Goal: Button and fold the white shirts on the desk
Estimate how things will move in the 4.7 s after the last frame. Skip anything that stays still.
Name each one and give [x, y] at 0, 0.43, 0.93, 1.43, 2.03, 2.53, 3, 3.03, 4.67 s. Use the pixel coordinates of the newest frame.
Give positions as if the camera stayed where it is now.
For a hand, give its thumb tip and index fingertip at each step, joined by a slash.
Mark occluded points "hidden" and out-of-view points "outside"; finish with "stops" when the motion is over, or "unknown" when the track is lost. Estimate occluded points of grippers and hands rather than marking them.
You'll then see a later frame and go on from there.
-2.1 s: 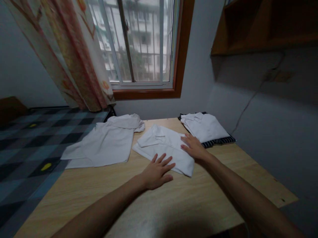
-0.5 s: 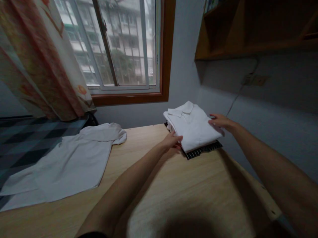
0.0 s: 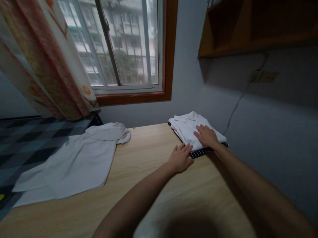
folded white collared shirt: [195, 129] [187, 151] stops
white short-sleeved button shirt: [79, 162] [79, 162] [80, 163] [92, 179] [127, 207] [129, 202] [145, 210] [148, 206] [139, 193]
left hand: [194, 161]/[194, 146] [155, 164]/[154, 151] [70, 166]/[60, 174] [153, 186]/[151, 193] [139, 195]/[138, 172] [105, 167]/[110, 170] [33, 164]/[35, 156] [44, 163]/[46, 155] [66, 196]/[51, 195]
right hand: [196, 133]/[198, 127] [196, 138]/[198, 132] [200, 145]/[202, 137] [202, 149]/[204, 141] [174, 175]/[173, 160] [184, 166]/[179, 162] [199, 153]/[198, 148] [196, 153]/[196, 147] [177, 182]/[174, 169]

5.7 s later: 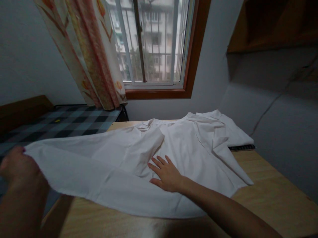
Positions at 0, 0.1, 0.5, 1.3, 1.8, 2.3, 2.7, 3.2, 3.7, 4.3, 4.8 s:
white short-sleeved button shirt: [173, 169] [173, 169] [179, 168] [174, 168] [174, 167] [173, 165] [175, 168] [174, 168] [162, 170] [165, 168] [162, 164]
right hand: [149, 182]/[148, 165] [148, 182]/[147, 165] [187, 163]/[185, 154] [187, 179]/[177, 165] [188, 178]/[179, 170] [184, 186]/[175, 179] [214, 153]/[219, 145] [227, 140]/[221, 139] [202, 205]/[193, 173] [220, 218]/[211, 214] [196, 207]/[187, 193]

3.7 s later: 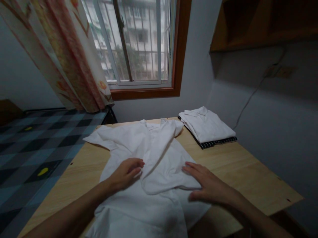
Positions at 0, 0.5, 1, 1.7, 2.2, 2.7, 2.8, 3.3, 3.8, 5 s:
left hand: [142, 168]/[145, 161] [165, 122]/[162, 121] [146, 126]/[145, 121] [158, 146]/[157, 136] [153, 140]/[150, 133] [153, 141]/[151, 134] [152, 140]/[150, 133] [144, 133]/[148, 134] [149, 138]/[151, 137] [152, 151]/[148, 141]
right hand: [191, 202]/[182, 171] [208, 211]/[200, 209] [185, 205]/[176, 192] [172, 132]/[172, 131] [169, 121]/[173, 112] unknown

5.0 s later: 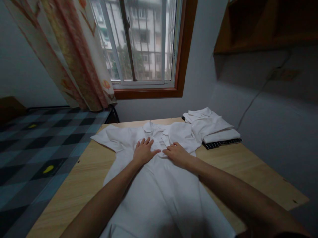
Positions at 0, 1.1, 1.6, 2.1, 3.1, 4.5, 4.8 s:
white short-sleeved button shirt: [161, 175] [157, 176] [157, 176] [156, 176] [163, 172] [160, 154] [162, 160]
left hand: [158, 150]/[153, 141] [131, 199]/[124, 207] unknown
right hand: [168, 158]/[164, 154] [193, 209]/[182, 194] [195, 189]/[184, 179] [199, 201]/[192, 200] [195, 208]/[190, 183] [170, 117]/[169, 119] [164, 123]/[161, 116]

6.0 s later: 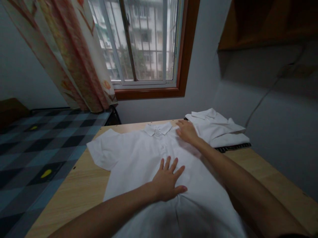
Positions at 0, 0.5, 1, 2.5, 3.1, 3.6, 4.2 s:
white short-sleeved button shirt: [164, 175] [160, 172] [163, 169] stops
left hand: [188, 191]/[185, 167] [179, 172]/[178, 173] [158, 136]/[157, 134] [160, 133]/[159, 134] [159, 133]/[159, 134] [160, 134]/[161, 135] [159, 133]/[157, 132]
right hand: [178, 130]/[177, 124] [161, 137]/[161, 135] [163, 133]/[162, 134] [163, 132]/[162, 133] [162, 132]/[161, 133] stops

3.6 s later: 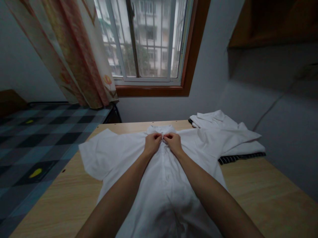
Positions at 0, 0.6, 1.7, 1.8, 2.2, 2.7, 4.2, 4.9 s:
white short-sleeved button shirt: [164, 176] [165, 176] [165, 177] [165, 177] [164, 179] [165, 185] [168, 183] [168, 184]
left hand: [162, 136]/[163, 138] [160, 135]/[158, 134] [159, 137]/[158, 137] [158, 136]/[158, 136] [158, 133]/[158, 132] [150, 136]/[149, 133] [163, 153]/[163, 155] [165, 155]/[164, 158]
right hand: [164, 137]/[162, 137] [163, 136]/[162, 138] [165, 138]/[164, 137] [160, 145]/[160, 139] [160, 170]/[165, 153] [159, 169]/[166, 156] [166, 155]/[166, 153] [167, 154]/[166, 155]

